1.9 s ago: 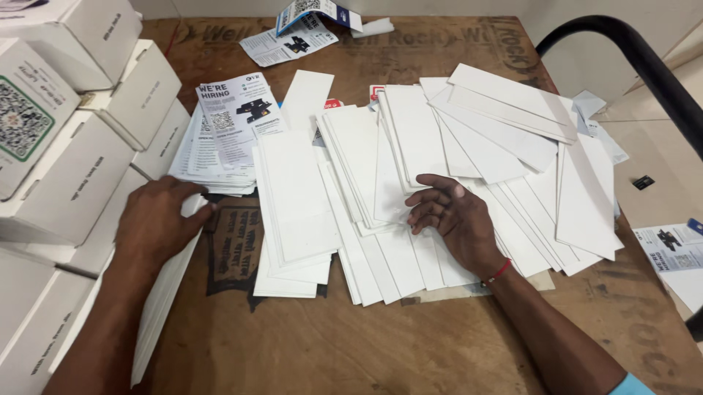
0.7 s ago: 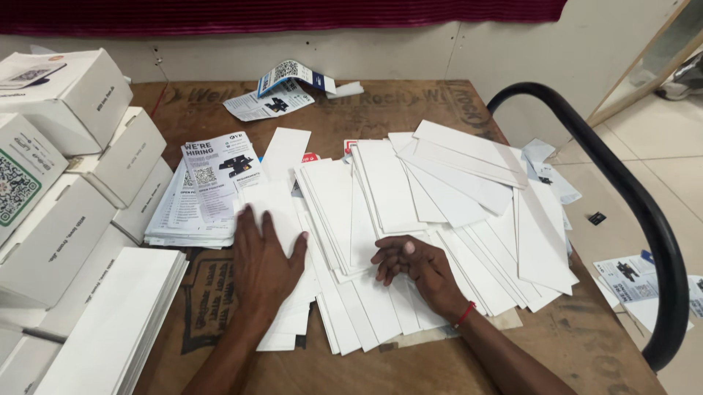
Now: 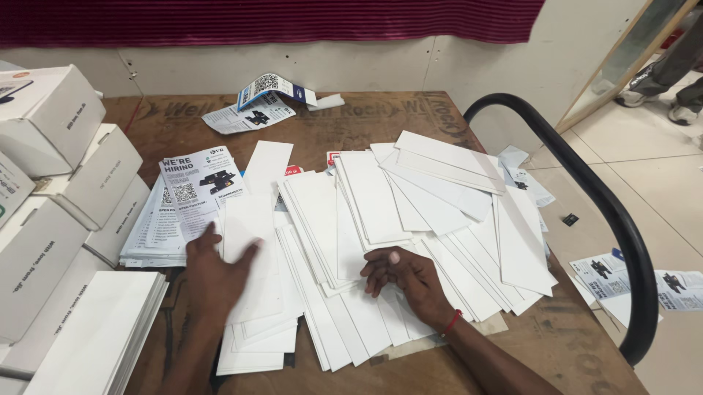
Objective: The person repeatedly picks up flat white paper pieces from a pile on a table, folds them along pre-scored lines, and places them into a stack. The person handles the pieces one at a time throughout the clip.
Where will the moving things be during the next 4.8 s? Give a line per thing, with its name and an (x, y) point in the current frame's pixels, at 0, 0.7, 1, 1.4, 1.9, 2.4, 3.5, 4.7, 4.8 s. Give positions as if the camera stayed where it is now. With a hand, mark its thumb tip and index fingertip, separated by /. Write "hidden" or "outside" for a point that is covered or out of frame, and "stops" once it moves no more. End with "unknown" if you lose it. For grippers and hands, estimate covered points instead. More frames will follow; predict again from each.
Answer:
bunch of white paper strips: (522, 241) (518, 226) (438, 218) (363, 249) (353, 265) (351, 260) (354, 257) (358, 280) (355, 281)
few white paper strips: (453, 160) (453, 160) (453, 160) (453, 160) (453, 160) (453, 160) (434, 150) (357, 238) (352, 236)
left hand: (259, 253)/(208, 226) (251, 240)/(226, 218) (317, 253)/(306, 228) (333, 276)/(314, 227) (292, 254)/(293, 227) (295, 247)/(267, 208) (307, 256)/(300, 243) (295, 267)/(298, 250) (294, 267)/(293, 243)
right hand: (396, 253)/(368, 259) (484, 231)/(533, 221) (419, 249)/(445, 222) (395, 283)/(380, 251) (406, 268)/(405, 253) (412, 259)/(415, 236) (442, 177)/(460, 149) (390, 260)/(408, 214) (397, 256)/(415, 216)

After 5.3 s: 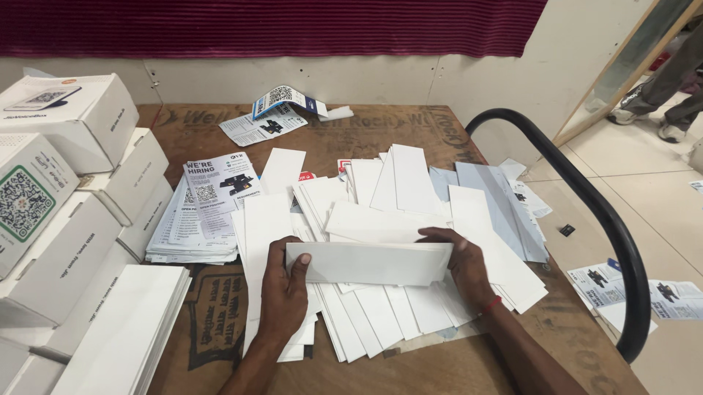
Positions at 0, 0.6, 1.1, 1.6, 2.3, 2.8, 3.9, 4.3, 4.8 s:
few white paper strips: (384, 224) (384, 224) (387, 220) (392, 220) (396, 232) (383, 224) stops
left hand: (305, 254)/(303, 244) (310, 250)/(310, 241) (310, 251)/(314, 245) (311, 252)/(314, 246) (317, 251)/(317, 240) (302, 249)/(302, 241) (297, 247)/(308, 249) stops
right hand: (446, 241)/(426, 229) (414, 268)/(413, 246) (431, 256)/(436, 223) (432, 257)/(438, 230) (449, 229)/(450, 218) (426, 244)/(423, 224) (416, 253)/(416, 228) (421, 248)/(417, 229) (448, 224)/(458, 197)

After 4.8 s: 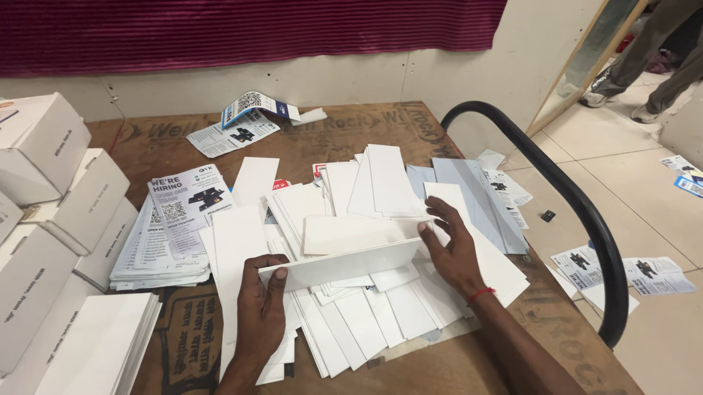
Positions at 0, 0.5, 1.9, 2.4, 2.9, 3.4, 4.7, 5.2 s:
left hand: (282, 271)/(284, 266) (282, 269)/(284, 267) (273, 270)/(268, 250) (271, 267)/(277, 263) (269, 267)/(275, 263) (271, 268)/(279, 264) (266, 266)/(261, 253) (267, 269)/(275, 266)
right hand: (421, 227)/(429, 199) (411, 258)/(407, 219) (390, 257)/(386, 236) (425, 228)/(410, 206) (404, 236)/(409, 231) (406, 231)/(415, 221) (412, 242)/(393, 234) (407, 227)/(409, 202)

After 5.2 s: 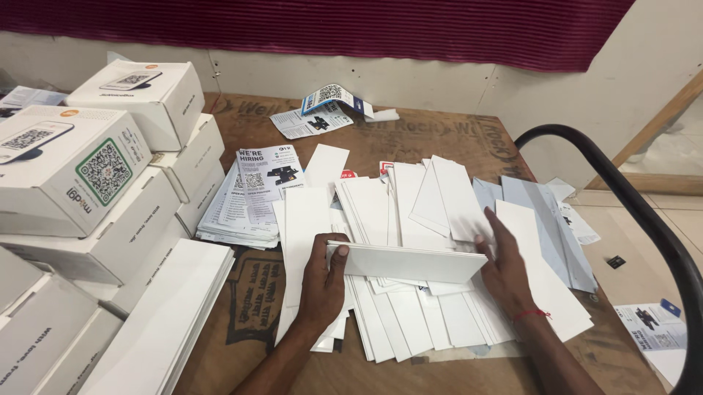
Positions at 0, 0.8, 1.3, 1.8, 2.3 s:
few white paper strips: (459, 199) (452, 209) (434, 206) (400, 233) hidden
left hand: (343, 245)/(348, 246) (342, 246)/(350, 247) (348, 245)/(348, 226) stops
right hand: (478, 237)/(484, 214) (463, 254)/(491, 230) (473, 253)/(492, 216) (476, 248)/(460, 235) (455, 263)/(452, 243)

